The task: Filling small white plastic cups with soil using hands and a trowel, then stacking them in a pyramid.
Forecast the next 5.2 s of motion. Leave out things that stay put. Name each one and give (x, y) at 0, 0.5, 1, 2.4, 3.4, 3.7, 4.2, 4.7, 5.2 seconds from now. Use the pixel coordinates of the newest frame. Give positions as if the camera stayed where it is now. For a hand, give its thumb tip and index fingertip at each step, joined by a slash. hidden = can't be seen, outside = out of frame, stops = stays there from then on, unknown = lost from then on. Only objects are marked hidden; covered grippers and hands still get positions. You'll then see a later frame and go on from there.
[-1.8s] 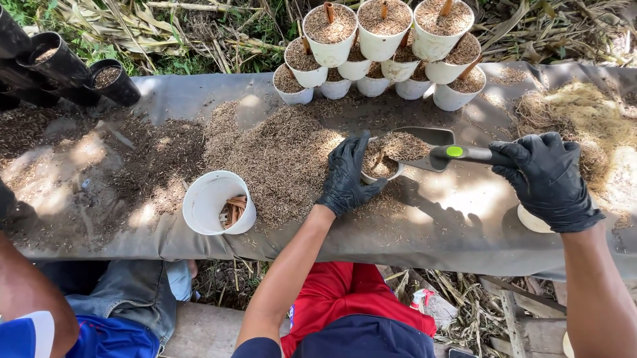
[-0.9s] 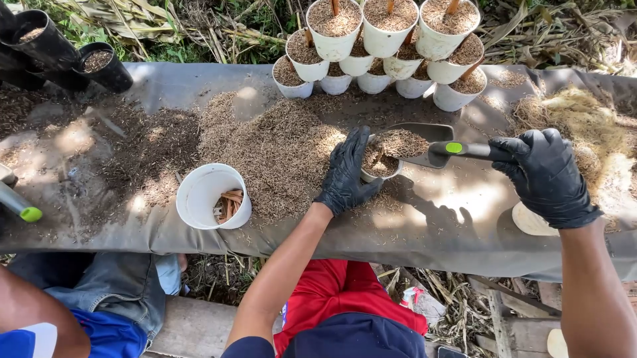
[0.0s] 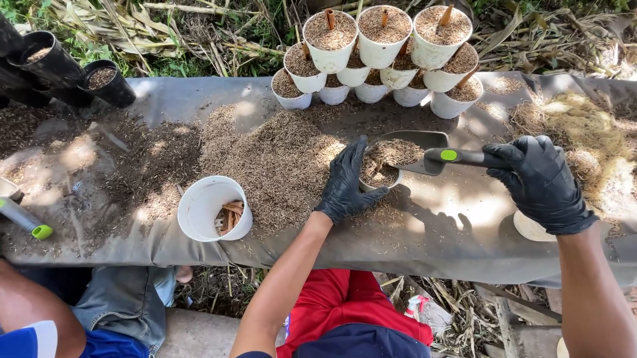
dark trowel with green dot: (436, 156) (438, 158) (438, 155) (428, 152) (364, 166) (375, 163) (443, 160) (435, 161) (431, 157)
small white plastic cup of soil: (378, 172) (379, 174) (378, 174) (378, 173) (309, 139) (313, 141) (362, 163) (366, 165) (369, 165)
left hand: (389, 187)/(364, 138) (388, 188)/(366, 139) (386, 187)/(363, 140) (390, 190)/(358, 134) (332, 147)/(274, 122) (333, 150)/(279, 123) (376, 180)/(339, 132) (374, 180)/(349, 135) (378, 182)/(350, 134)
right hand: (494, 167)/(490, 146) (496, 170)/(494, 150) (499, 167)/(494, 146) (484, 156)/(472, 147) (401, 180)/(400, 167) (413, 177)/(412, 163) (497, 183)/(492, 164) (489, 183)/(487, 162) (485, 174)/(481, 156)

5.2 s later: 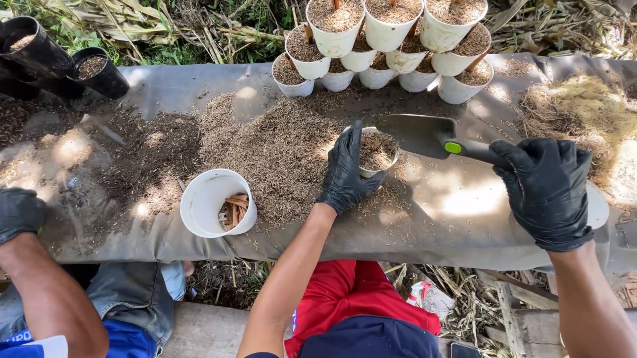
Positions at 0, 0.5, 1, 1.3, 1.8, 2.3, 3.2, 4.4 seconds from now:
dark trowel with green dot: (443, 144) (445, 145) (447, 151) (451, 153) (444, 155) (371, 145) (428, 149) (450, 153)
small white plastic cup of soil: (375, 153) (375, 153) (375, 153) (374, 153) (381, 203) (372, 202) (375, 203) (379, 155)
left hand: (387, 171)/(358, 122) (388, 173)/(358, 122) (389, 171)/(360, 123) (389, 171)/(359, 121) (397, 230)/(373, 168) (334, 150)/(296, 119) (383, 234)/(367, 172) (396, 171)/(367, 123)
right hand: (499, 162)/(497, 143) (501, 168)/(501, 148) (496, 174)/(498, 158) (498, 184)/(505, 166) (488, 180)/(500, 167) (409, 156)/(413, 146) (470, 174)/(466, 158) (505, 175)/(509, 153)

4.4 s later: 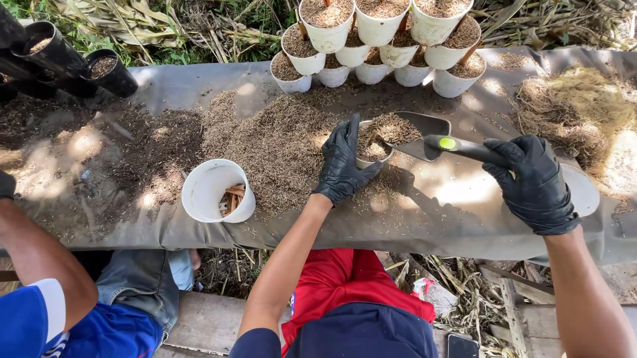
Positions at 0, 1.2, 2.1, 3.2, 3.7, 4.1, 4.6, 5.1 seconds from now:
dark trowel with green dot: (436, 142) (438, 134) (433, 135) (429, 132) (424, 136) (424, 135) (429, 134) (432, 164)
small white plastic cup of soil: (371, 147) (375, 144) (375, 149) (375, 149) (375, 148) (373, 149) (372, 150) (375, 189)
left hand: (385, 161)/(355, 114) (379, 160)/(358, 118) (385, 161)/(357, 114) (393, 168)/(358, 112) (390, 163)/(361, 114) (391, 168)/(357, 116) (389, 170)/(353, 116) (378, 216)/(349, 157)
right hand: (489, 162)/(492, 141) (488, 157)/(495, 133) (484, 155)/(489, 135) (479, 155)/(482, 137) (478, 151)/(479, 142) (475, 148)/(473, 142) (477, 156)/(481, 147) (483, 180)/(484, 164)

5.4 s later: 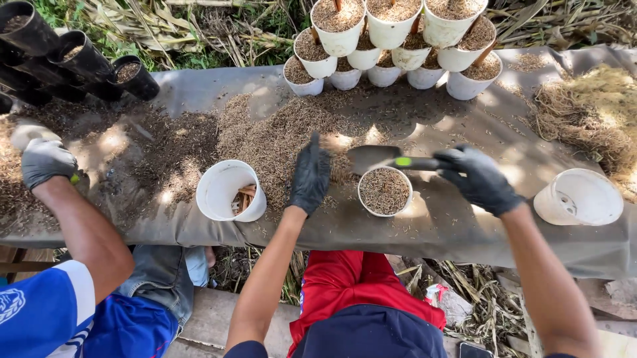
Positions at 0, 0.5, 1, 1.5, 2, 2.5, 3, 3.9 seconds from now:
dark trowel with green dot: (394, 162) (407, 144) (431, 142) (442, 143) (437, 141) (438, 136) stops
small white plastic cup of soil: (384, 191) (384, 191) (388, 190) (380, 152) stops
left hand: (327, 156)/(314, 133) (319, 154)/(322, 130) (392, 218)/(383, 154) (392, 170)/(364, 125) (393, 166)/(359, 119) stops
right hand: (438, 173)/(435, 159) (448, 163)/(451, 147) (475, 166)/(477, 151) (495, 166)/(498, 148) (491, 160)/(492, 141) (494, 153)/(498, 136) stops

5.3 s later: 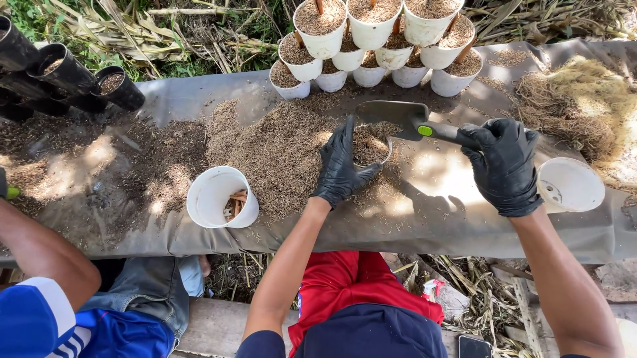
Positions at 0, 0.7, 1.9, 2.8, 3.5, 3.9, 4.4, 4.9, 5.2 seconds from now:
dark trowel with green dot: (416, 126) (418, 126) (404, 146) (438, 140) (435, 141) (436, 143) (436, 140) (431, 128) (433, 128)
small white plastic cup of soil: (369, 147) (369, 148) (373, 181) (377, 179) (370, 150) (369, 147) stops
left hand: (381, 163)/(350, 117) (383, 166)/(350, 119) (342, 172)/(318, 136) (378, 205)/(366, 145) (382, 168)/(356, 124) (385, 159)/(350, 119) stops
right hand: (470, 143)/(466, 130) (472, 148)/(468, 133) (447, 155)/(446, 140) (489, 164)/(494, 144) (486, 161)/(479, 148) (489, 166)/(492, 146) (490, 160)/(493, 139) (483, 148)/(484, 128) (483, 150)/(485, 130)

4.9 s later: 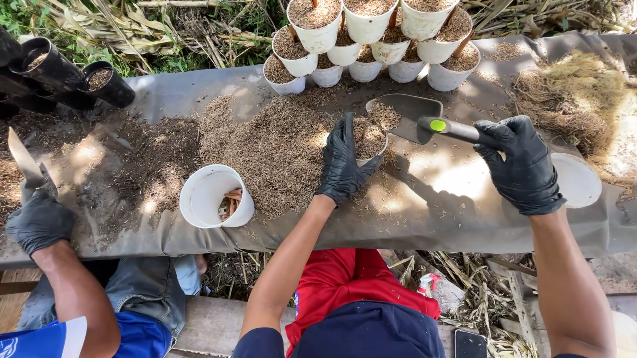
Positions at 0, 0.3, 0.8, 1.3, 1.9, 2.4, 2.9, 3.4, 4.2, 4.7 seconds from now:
dark trowel with green dot: (428, 123) (430, 123) (430, 128) (428, 128) (433, 137) (434, 134) (424, 153) (430, 162) (428, 165) (423, 149)
small white plastic cup of soil: (365, 140) (365, 140) (365, 141) (364, 140) (366, 141) (370, 156) (370, 158) (371, 159) (367, 158) (368, 154)
left hand: (382, 154)/(348, 114) (380, 154)/(349, 114) (381, 155)/(348, 114) (379, 155)/(348, 113) (378, 157)/(349, 112) (381, 179)/(357, 125) (381, 175)/(362, 129) (381, 175)/(366, 128) (378, 178)/(349, 129) (368, 175)/(353, 129)
right hand: (481, 144)/(482, 124) (480, 146)/(483, 126) (482, 147)/(484, 128) (479, 153)/(484, 131) (470, 164)/(486, 159) (474, 174)/(477, 151) (473, 187)/(468, 167) (479, 198)/(476, 178) (478, 197)/(474, 178) (474, 174)/(469, 156)

